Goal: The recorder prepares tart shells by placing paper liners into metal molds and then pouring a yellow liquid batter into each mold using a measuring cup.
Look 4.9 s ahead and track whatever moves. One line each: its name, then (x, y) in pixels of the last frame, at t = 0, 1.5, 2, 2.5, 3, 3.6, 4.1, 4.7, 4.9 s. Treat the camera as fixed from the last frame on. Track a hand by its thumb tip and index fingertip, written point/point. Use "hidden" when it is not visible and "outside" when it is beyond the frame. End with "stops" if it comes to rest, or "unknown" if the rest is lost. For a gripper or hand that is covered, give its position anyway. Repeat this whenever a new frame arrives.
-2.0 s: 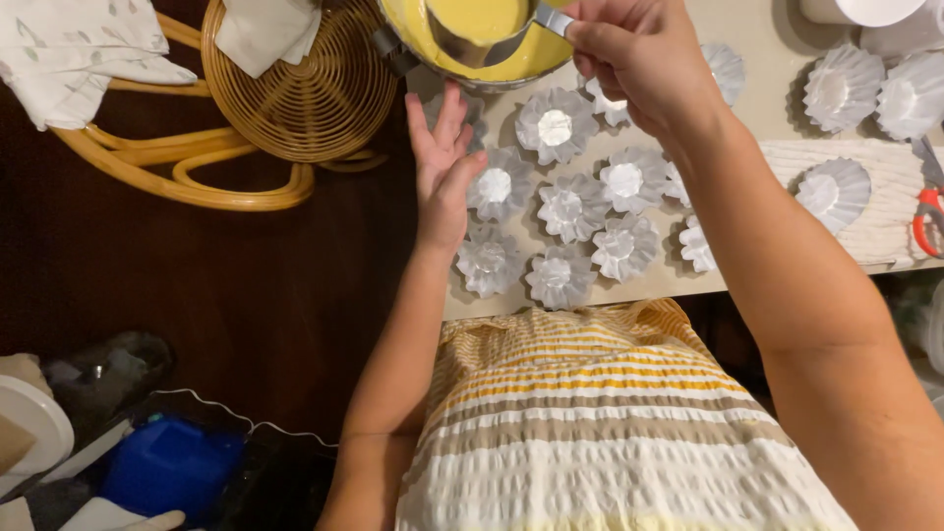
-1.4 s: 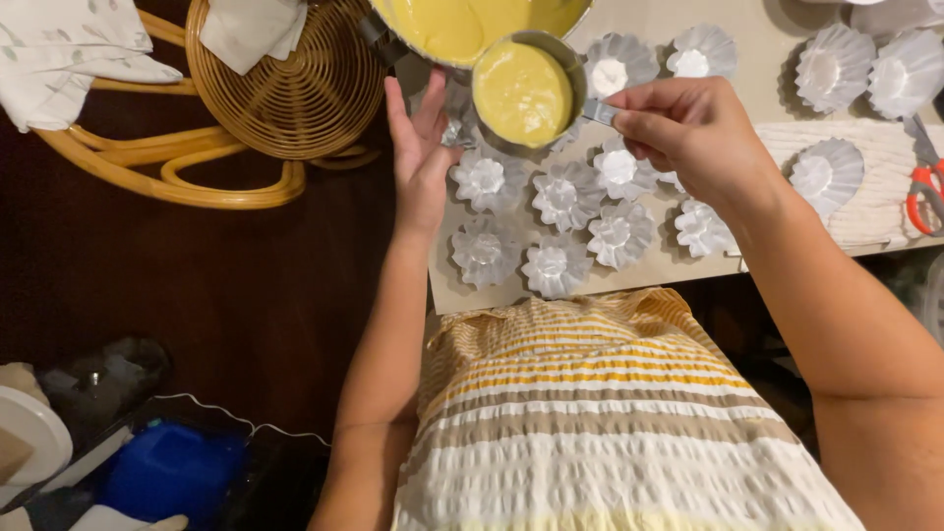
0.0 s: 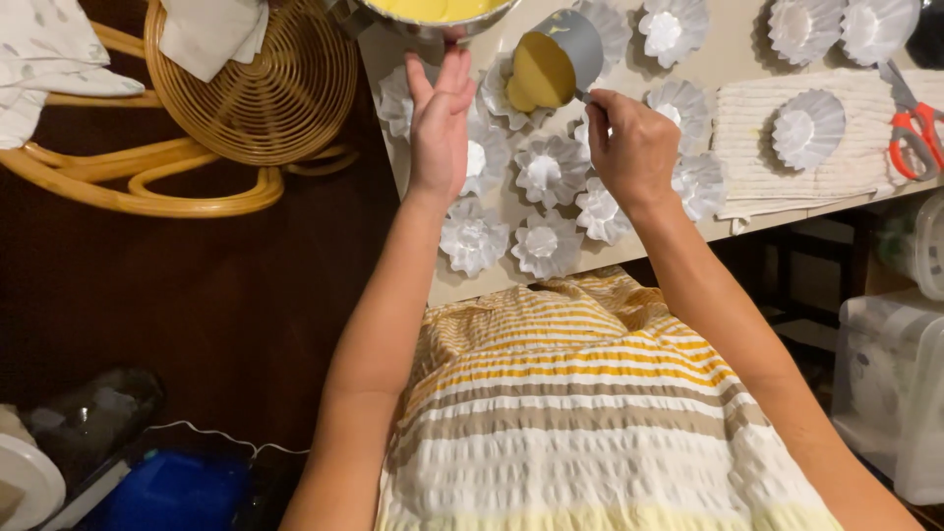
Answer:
gray metal measuring cup: (558, 59) (589, 36) (589, 42) (562, 54) (559, 53) (591, 36) (573, 45) (405, 113) (400, 119)
left hand: (458, 94)/(410, 46) (431, 148)/(368, 90) (428, 149)/(366, 93) (432, 152)/(368, 94) (431, 153)/(369, 97) (428, 154)/(369, 96) (380, 152)/(341, 107) (344, 154)/(340, 132) (332, 154)/(336, 132)
right hand: (592, 104)/(596, 96) (640, 78)/(644, 70) (645, 90)/(648, 74) (608, 97)/(610, 91) (612, 96)/(613, 84) (651, 75)/(655, 65) (650, 69)/(653, 68) (473, 138)/(471, 141) (472, 141)/(469, 144)

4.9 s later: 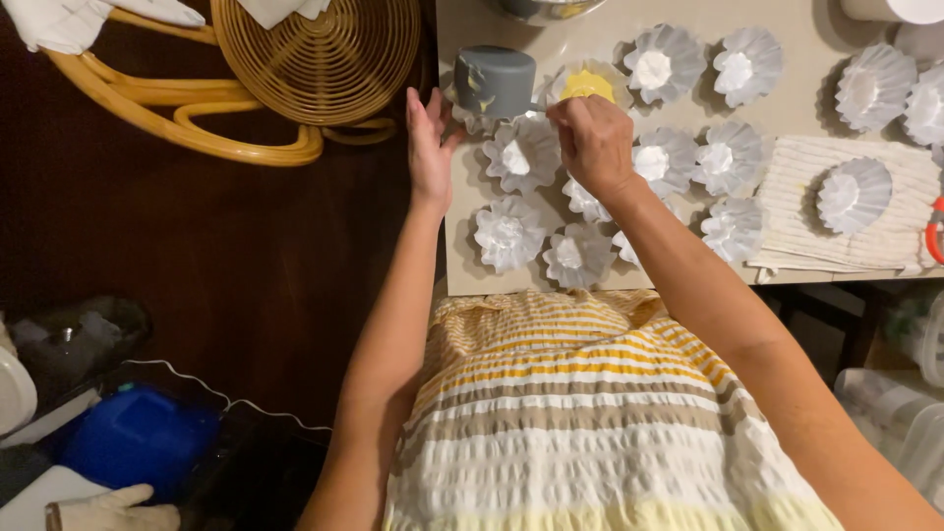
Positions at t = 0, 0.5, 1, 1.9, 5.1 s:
gray metal measuring cup: (494, 80) (501, 78) (504, 72) (503, 52) hidden
left hand: (411, 107)/(411, 88) (410, 107)/(410, 90) (415, 109)/(415, 93) (410, 116)/(409, 99) (481, 64)/(473, 23)
right hand: (560, 115)/(558, 117) (570, 114)/(565, 110) (571, 108)/(573, 109) (563, 96)/(570, 96) unknown

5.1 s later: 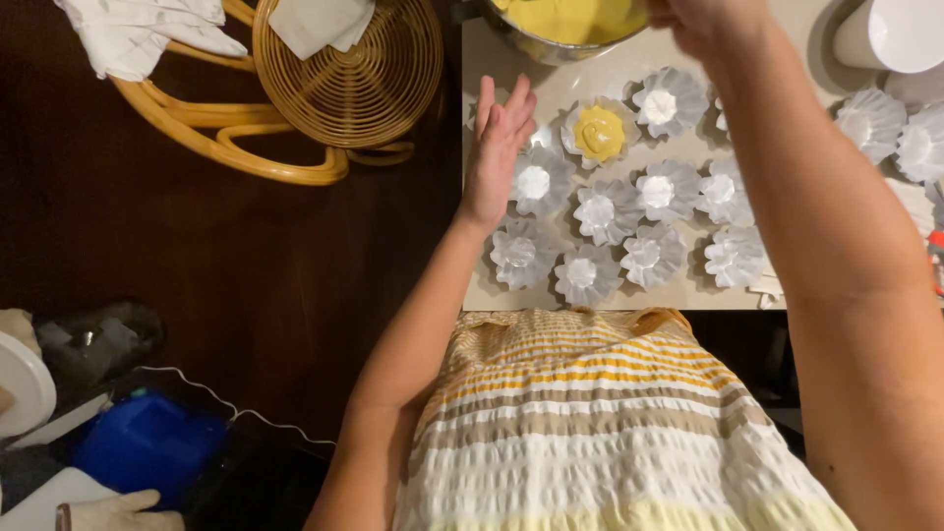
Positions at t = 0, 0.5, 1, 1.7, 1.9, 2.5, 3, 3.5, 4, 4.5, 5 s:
gray metal measuring cup: hidden hidden hidden (544, 94) (536, 87) (552, 95) (579, 105) (617, 148) (608, 160) (613, 160) (623, 153)
left hand: (490, 113)/(486, 74) (445, 156)/(441, 114) (414, 147)/(406, 119) (447, 84)/(454, 74) (447, 83)/(454, 74) (445, 85)/(453, 77) (440, 87)/(447, 79) (471, 145)/(481, 145) (486, 152)/(494, 151) stops

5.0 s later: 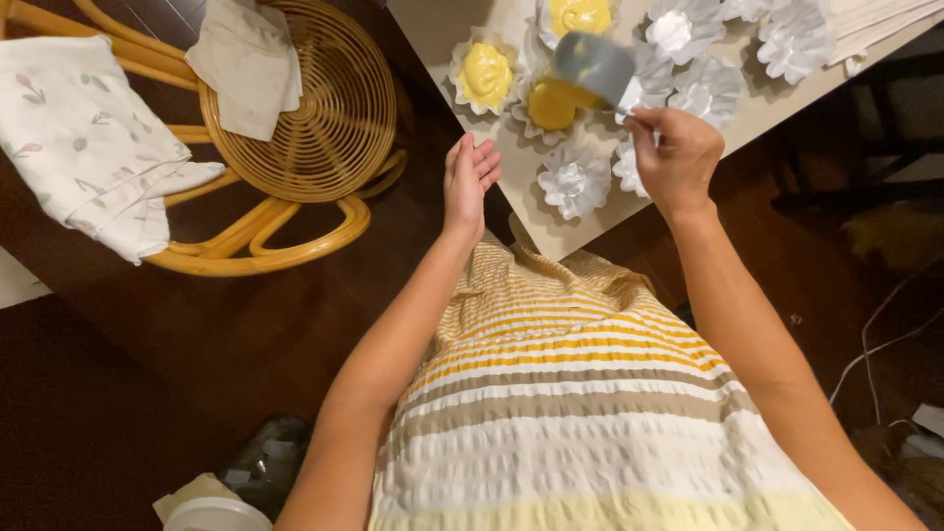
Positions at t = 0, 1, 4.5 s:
left hand: (463, 142)/(473, 133) (448, 140)/(456, 130) (450, 119)/(463, 103)
right hand: (632, 117)/(640, 113) (650, 106)/(648, 105) unknown

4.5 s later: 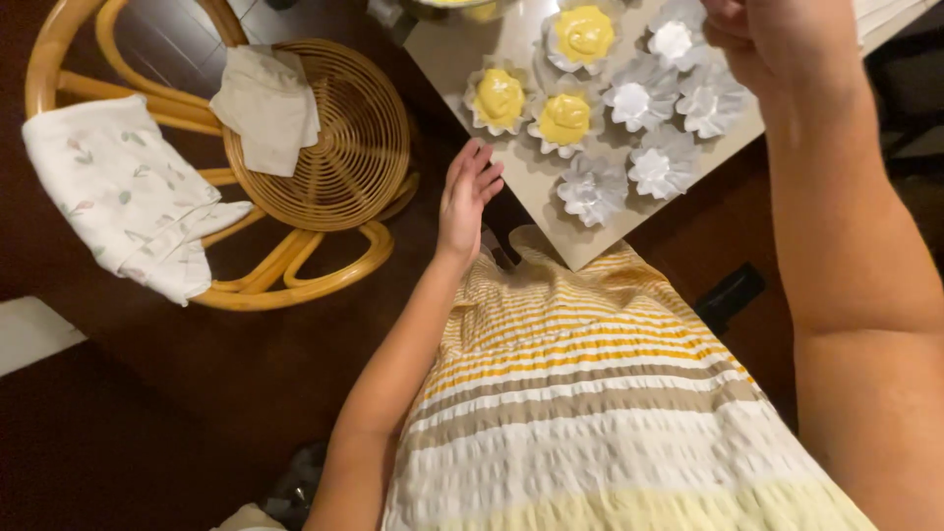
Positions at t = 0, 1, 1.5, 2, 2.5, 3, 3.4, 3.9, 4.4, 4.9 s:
gray metal measuring cup: hidden (699, 105) (699, 106) (717, 80) (638, 188) (616, 199) (622, 194) (634, 191) stops
left hand: (466, 163)/(476, 143) (528, 202)/(526, 189) (528, 207)/(525, 193) (534, 214)/(529, 205) (540, 206)/(552, 201) (518, 201)/(535, 198) (509, 201)/(523, 199) (510, 203)/(524, 200) (527, 200)/(541, 198) (531, 198)/(541, 195)

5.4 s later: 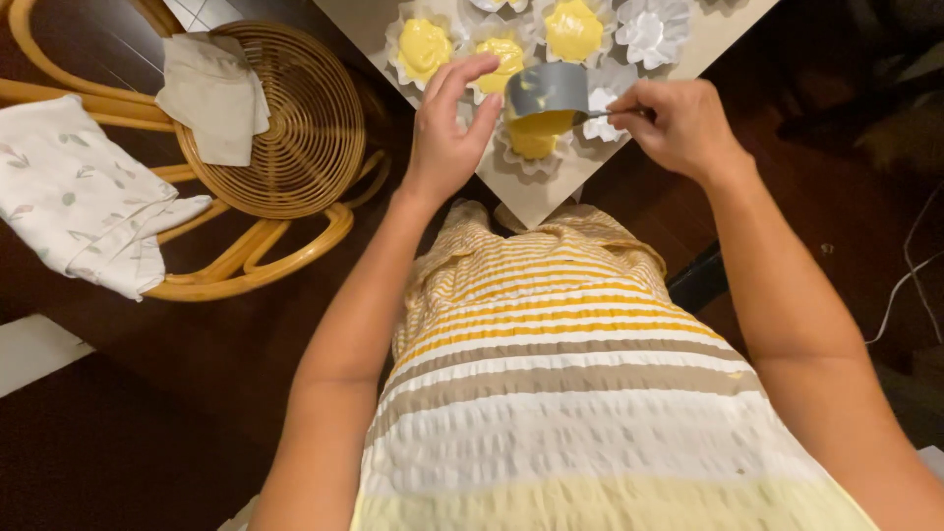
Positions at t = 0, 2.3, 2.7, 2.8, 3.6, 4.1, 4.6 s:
gray metal measuring cup: (547, 97) hidden hidden (469, 51) (549, 88) (629, 9) (520, 14)
left hand: (494, 101)/(491, 66) (319, 59)/(319, 10) (307, 118)/(325, 73) (314, 139)/(334, 97) (362, 140)/(379, 109) (361, 144)/(381, 114) (355, 149)/(374, 118)

